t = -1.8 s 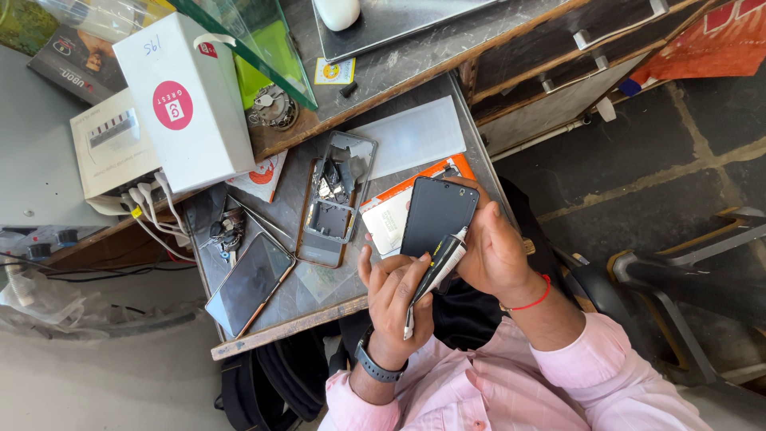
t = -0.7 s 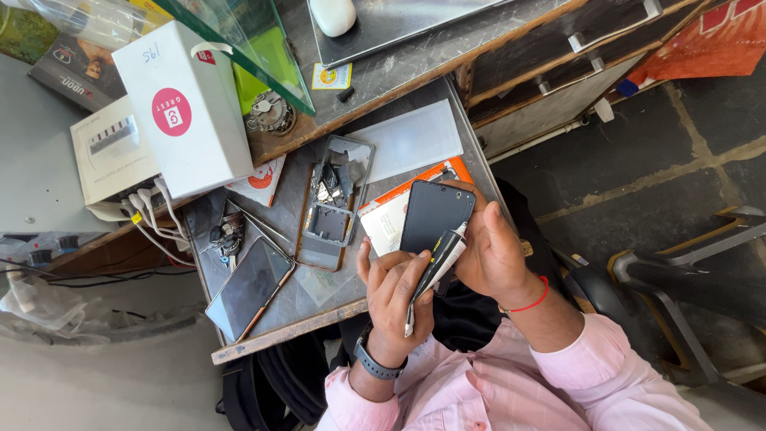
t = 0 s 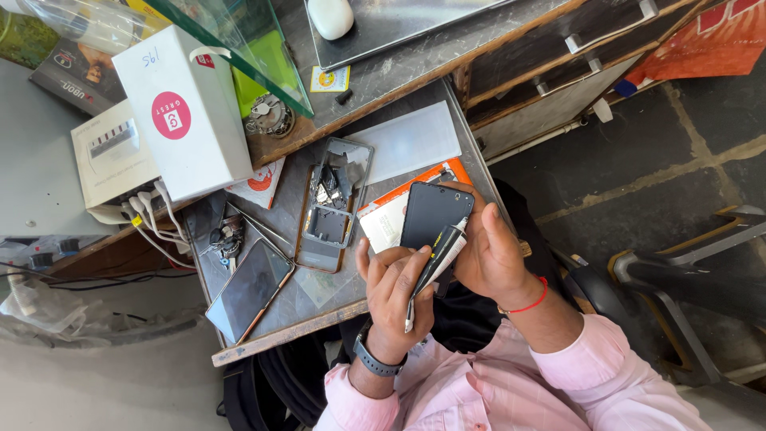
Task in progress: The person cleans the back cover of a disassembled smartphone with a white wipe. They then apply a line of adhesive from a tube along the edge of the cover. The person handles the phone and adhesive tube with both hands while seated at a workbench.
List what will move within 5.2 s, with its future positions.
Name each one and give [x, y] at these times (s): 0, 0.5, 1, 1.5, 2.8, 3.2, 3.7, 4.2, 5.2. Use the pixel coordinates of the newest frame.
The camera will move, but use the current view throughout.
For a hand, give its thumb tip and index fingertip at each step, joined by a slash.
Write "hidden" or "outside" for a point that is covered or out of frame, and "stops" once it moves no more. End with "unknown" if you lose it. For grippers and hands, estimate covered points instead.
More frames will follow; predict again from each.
black and white adhesive tube: [439, 259] [440, 257] [442, 253] [443, 249] [440, 245] [441, 244] [437, 243] [434, 242] [427, 240]
left hand: [434, 277]/[426, 248] [437, 278]/[429, 245] [437, 275]/[428, 241] [438, 271]/[430, 238] [436, 266]/[426, 233] [435, 264]/[426, 234] [432, 264]/[422, 233] [429, 262]/[420, 232] [421, 260]/[411, 230]

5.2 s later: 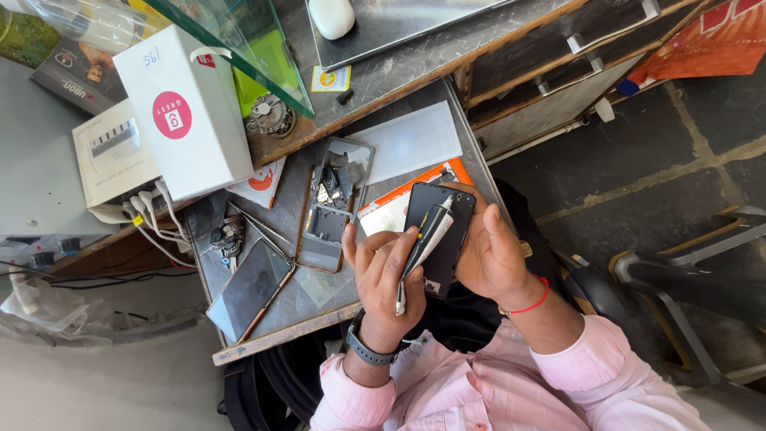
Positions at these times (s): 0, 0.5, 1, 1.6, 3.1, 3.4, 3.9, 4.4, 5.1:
black phone back cover: [436, 238] [437, 238] [437, 240] [434, 238] [450, 348] [458, 341] [450, 341] [473, 334] [505, 284]
black and white adhesive tube: [427, 238] [422, 237] [417, 236] [281, 289] [390, 321] [402, 311] [398, 309] [419, 305] [460, 259]
left hand: [421, 259]/[411, 228] [416, 257]/[408, 227] [411, 256]/[402, 224] [263, 314]/[275, 266] [383, 331]/[365, 302] [355, 340]/[346, 303] [286, 325]/[268, 310] [275, 317]/[260, 309] [197, 341]/[180, 332]
right hand: [499, 202]/[441, 187] [500, 203]/[440, 186] [500, 203]/[437, 186] [483, 192]/[427, 181] [490, 321]/[408, 296] [495, 313]/[416, 288] [488, 310]/[411, 287] [521, 300]/[431, 286] [529, 266]/[450, 245]

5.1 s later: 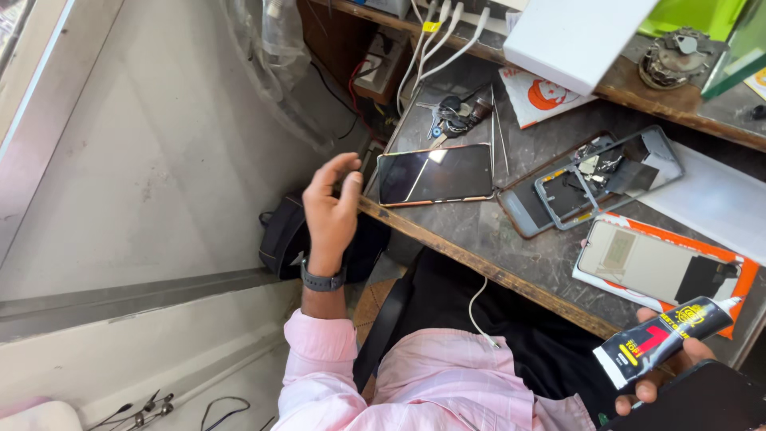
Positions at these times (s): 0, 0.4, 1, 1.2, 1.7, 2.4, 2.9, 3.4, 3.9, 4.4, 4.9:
black phone back cover: [700, 405] [669, 380] [676, 399] [678, 397] [688, 401] [674, 397] [673, 394] [664, 390] [663, 390] [646, 378] [646, 356]
black and white adhesive tube: [661, 340] [640, 310] [647, 325] [650, 323] [657, 329] [645, 326] [643, 324] [632, 321] [631, 321] [612, 309] [611, 308]
small black tube cap: [758, 113] [758, 113] [758, 113] [765, 139] outside [723, 262] [718, 267] [716, 265] [714, 265] hidden hidden
left hand: [357, 176]/[350, 154] [409, 214]/[409, 155] [636, 224]/[662, 187] [757, 157]/outside outside [725, 259]/[735, 256] [724, 260]/[735, 258] [724, 259]/[736, 257] [722, 257]/[734, 257] [710, 257]/[724, 253] [715, 268]/[724, 261]
right hand: outside/[647, 316] outside/[664, 311] outside/[656, 320] outside/[651, 316] outside/[645, 319] outside/[640, 320] outside/[635, 319] outside/[628, 316] outside/[628, 317] [723, 375]/[615, 307] [677, 311]/[612, 282]

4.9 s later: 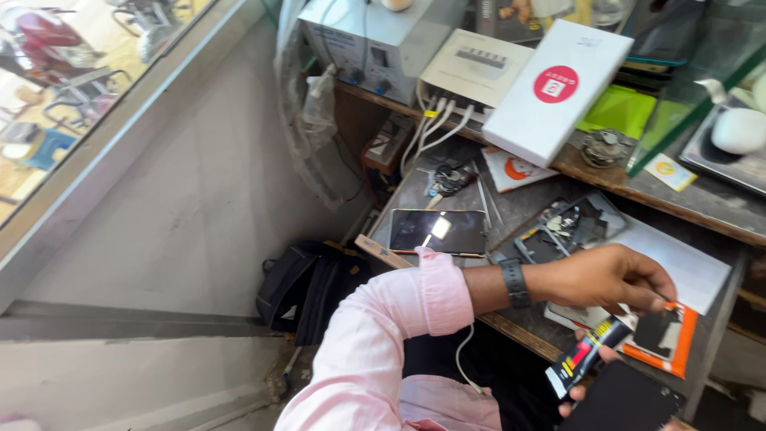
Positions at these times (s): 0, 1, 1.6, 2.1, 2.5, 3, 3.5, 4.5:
black phone back cover: [620, 405] [630, 420] stops
black and white adhesive tube: [586, 356] [601, 356] stops
left hand: [660, 306]/[671, 303] [666, 300]/[675, 299] [665, 299]/[673, 298] [665, 298]/[675, 298] [663, 301]/[674, 301] [661, 299]/[671, 301] [656, 320]/[665, 317] [659, 323]/[678, 315]
right hand: [643, 357]/[588, 332] outside/[602, 354] outside/[601, 356] outside/[601, 358] outside/[601, 357] outside/[602, 357] outside/[608, 355] outside/[614, 357]

